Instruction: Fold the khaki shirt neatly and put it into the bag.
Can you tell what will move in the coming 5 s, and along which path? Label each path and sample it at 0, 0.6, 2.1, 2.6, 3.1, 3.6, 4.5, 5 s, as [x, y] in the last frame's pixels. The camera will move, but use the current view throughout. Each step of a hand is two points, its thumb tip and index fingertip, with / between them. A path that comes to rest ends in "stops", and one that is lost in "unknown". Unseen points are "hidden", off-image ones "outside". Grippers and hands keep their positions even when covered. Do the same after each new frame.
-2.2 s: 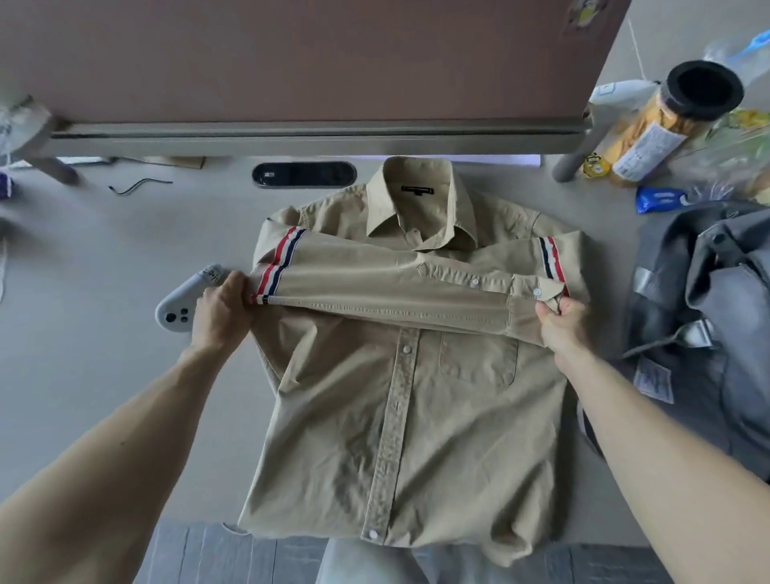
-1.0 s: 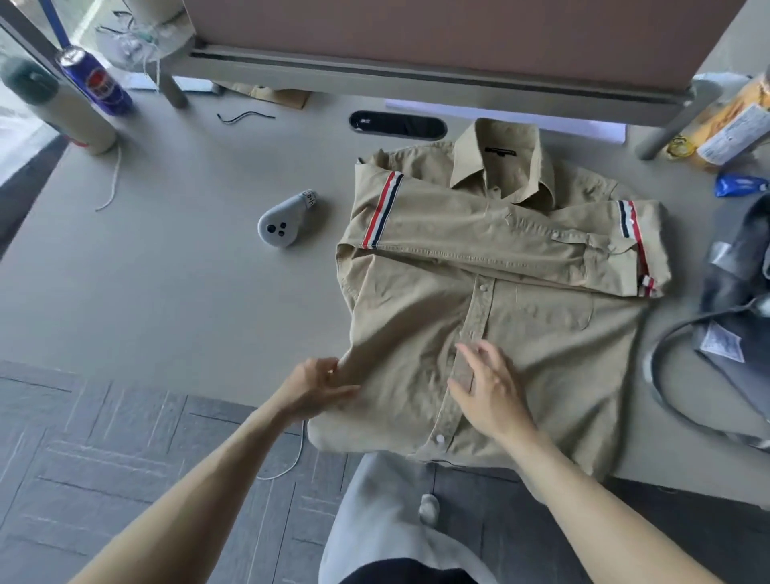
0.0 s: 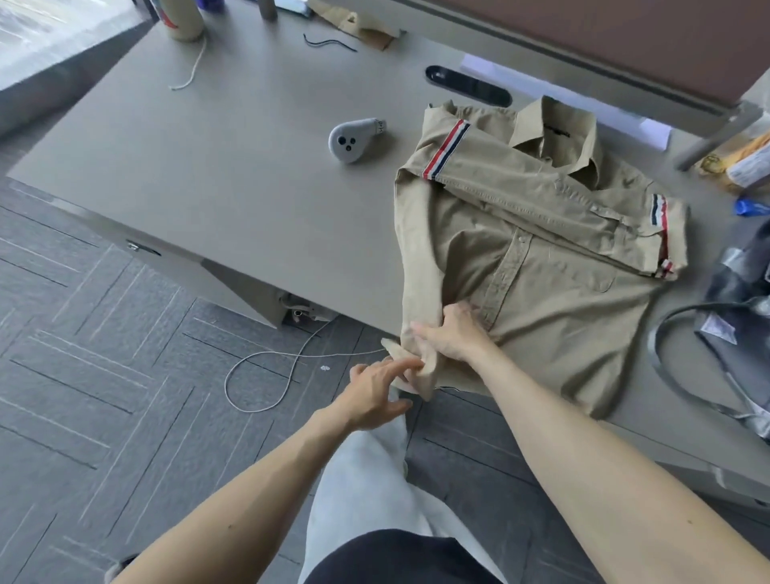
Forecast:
khaki button-up shirt: [529, 259] [522, 261] [515, 274] [517, 300] [567, 301] [608, 193] [548, 193] [550, 191]
left hand: [406, 399]/[419, 364] [365, 357]/[359, 362] [370, 360]/[360, 357] [335, 346]/[332, 359] [367, 244]/[389, 237] [438, 97]/[472, 93] [449, 92]/[447, 101] [437, 150]/[416, 157]
right hand: [411, 320]/[438, 326] [434, 320]/[447, 334] [555, 412]/[573, 420] [596, 452]/[597, 447] [745, 409]/[740, 391] outside [694, 193]/[682, 205] [667, 231]/[674, 244]

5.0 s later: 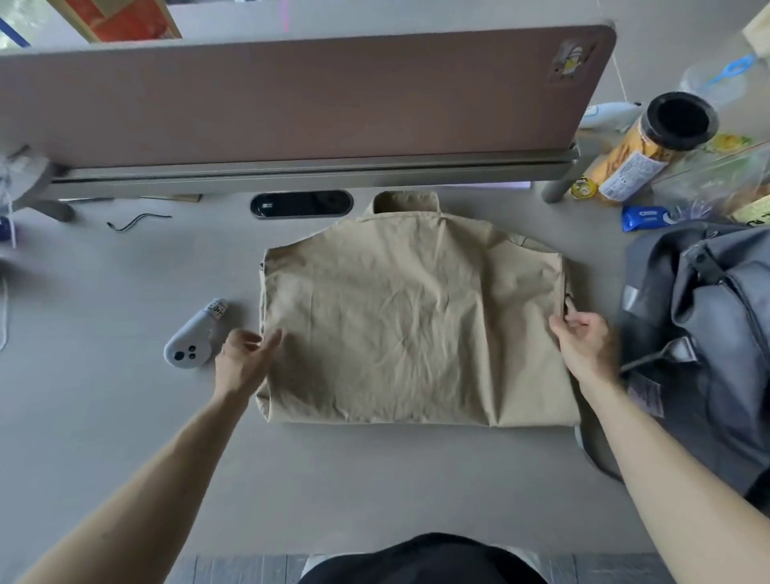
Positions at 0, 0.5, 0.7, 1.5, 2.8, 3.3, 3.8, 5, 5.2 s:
khaki button-up shirt: [415, 319] [409, 324] [411, 330] [407, 330] [407, 330] [407, 330] [406, 337] [493, 320] [494, 323]
left hand: [278, 331]/[262, 343] [253, 381]/[253, 406] [255, 394]/[252, 413] [373, 321]/[364, 288] [325, 384]/[310, 346] [294, 345]/[255, 322] [281, 350]/[280, 312] [576, 345]/[574, 279] [578, 362]/[569, 307]
right hand: [550, 318]/[564, 321] [561, 385]/[572, 419] [563, 402]/[565, 432] [422, 323]/[429, 293] [492, 387]/[502, 354] [512, 375]/[528, 349] [410, 343]/[420, 306] [551, 342]/[537, 312] [582, 313]/[568, 293]

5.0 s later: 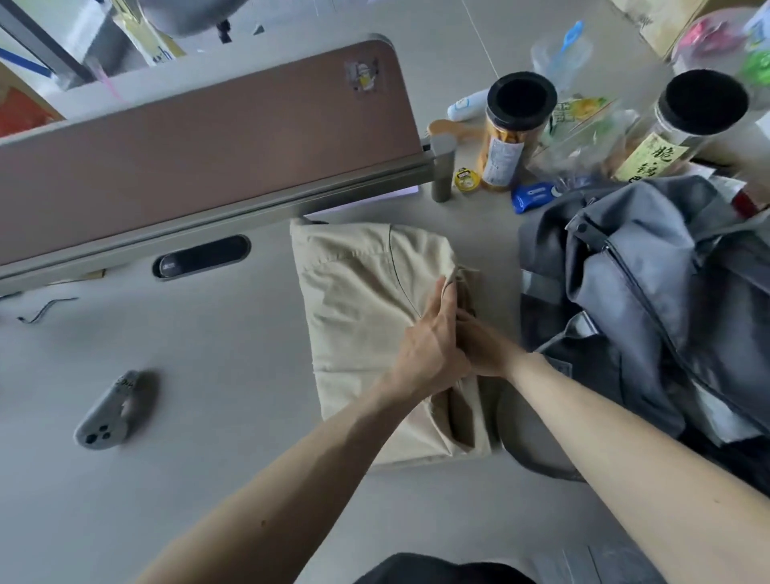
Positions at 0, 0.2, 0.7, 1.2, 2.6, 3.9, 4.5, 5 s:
khaki button-up shirt: [385, 337] [390, 338] [391, 348] [393, 348] [393, 348] [380, 360] [369, 363] [377, 364]
left hand: [446, 352]/[444, 282] [470, 363]/[459, 307] [388, 311]/[374, 269] [391, 311]/[370, 268] [324, 391]/[341, 340] [317, 363]/[297, 394] [343, 360]/[350, 336] [349, 348]/[330, 315]
right hand: [457, 343]/[442, 315] [478, 309]/[462, 291] [407, 380]/[414, 336] [412, 380]/[421, 333] [494, 376]/[441, 333] [419, 348]/[441, 362] [390, 353]/[376, 314] [406, 341]/[423, 316]

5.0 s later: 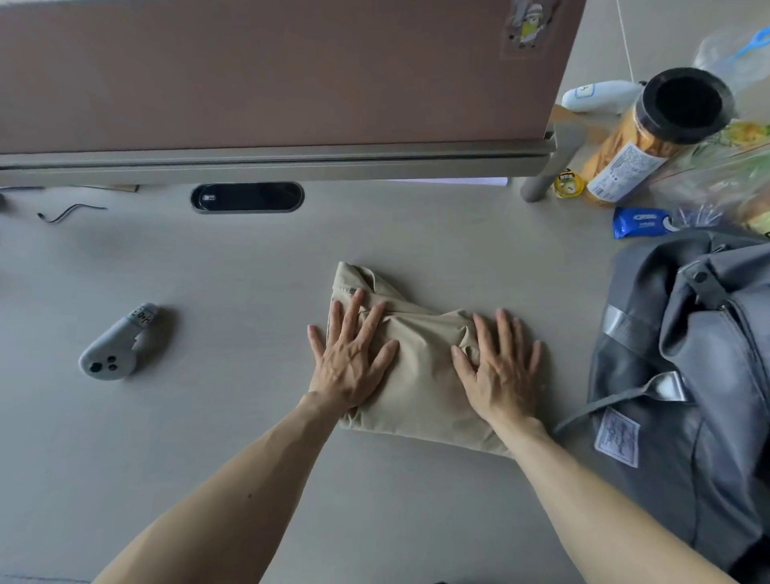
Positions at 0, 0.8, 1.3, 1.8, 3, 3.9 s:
khaki button-up shirt: [421, 367] [399, 431] outside outside [693, 518] outside
gray duffel bag: [688, 391] [688, 391] [688, 391] [688, 391] [688, 391] outside
left hand: [394, 342]/[380, 299] [351, 384]/[333, 402] [455, 531]/[413, 497] outside [738, 558]/[667, 486] outside
right hand: [457, 350]/[478, 325] [423, 434]/[458, 426] outside outside outside outside

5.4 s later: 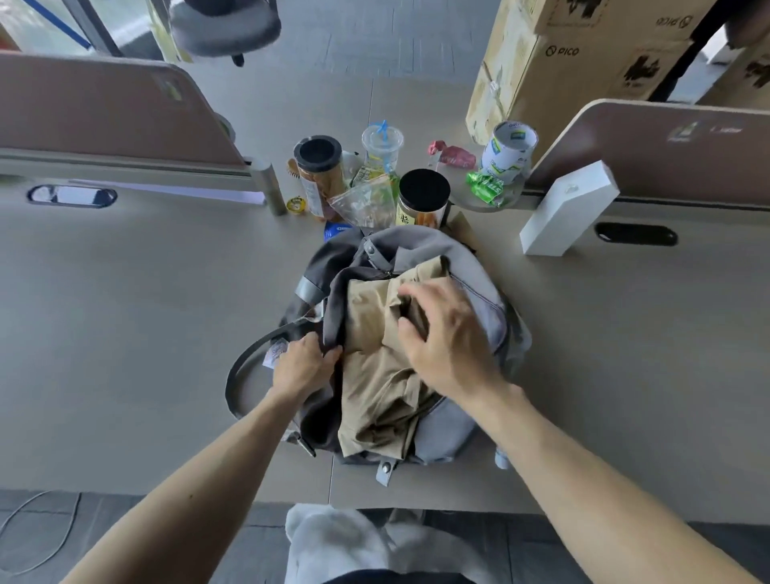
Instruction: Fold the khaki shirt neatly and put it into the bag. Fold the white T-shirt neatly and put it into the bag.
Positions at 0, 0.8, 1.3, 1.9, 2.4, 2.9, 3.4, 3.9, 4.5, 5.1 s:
khaki button-up shirt: [379, 361] [392, 332] [390, 338] [382, 354] [382, 354] hidden hidden hidden hidden hidden
gray duffel bag: [409, 349] [355, 319] [358, 329] [373, 363] [354, 376] hidden hidden hidden hidden hidden
left hand: [337, 347]/[316, 350] [244, 271]/[263, 283] [286, 280]/[298, 306] [305, 305]/[298, 316] outside unknown
right hand: [406, 319]/[404, 290] [357, 335]/[374, 307] [350, 401]/[369, 349] [403, 433]/[429, 439] [118, 345]/[142, 349] unknown

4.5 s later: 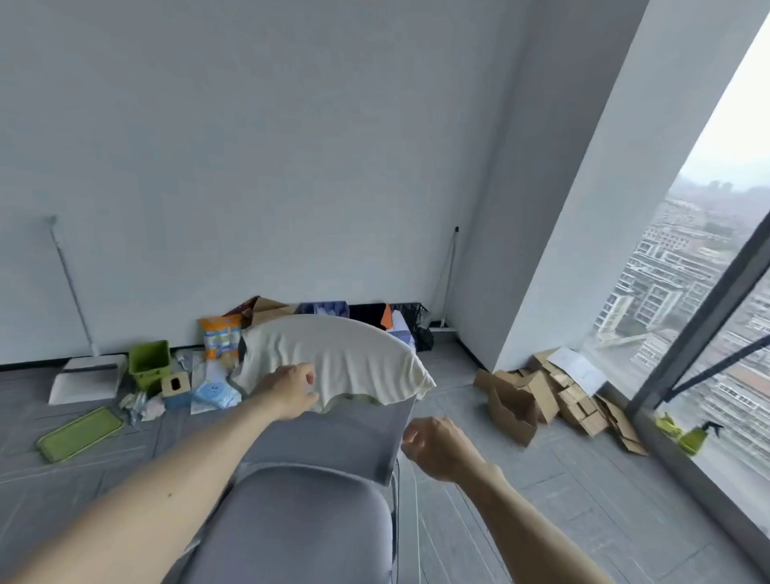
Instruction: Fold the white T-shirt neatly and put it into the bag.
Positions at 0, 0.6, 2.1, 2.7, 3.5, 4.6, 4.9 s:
white T-shirt with green trim: [334, 359] [334, 359] [358, 289] [184, 328] hidden hidden hidden
left hand: [315, 391]/[309, 385] [345, 399]/[341, 388] [368, 220]/[366, 229] [273, 233]/[218, 183] unknown
right hand: [410, 443]/[403, 444] [395, 408]/[388, 395] [404, 222]/[396, 199] [274, 107]/[285, 119] unknown

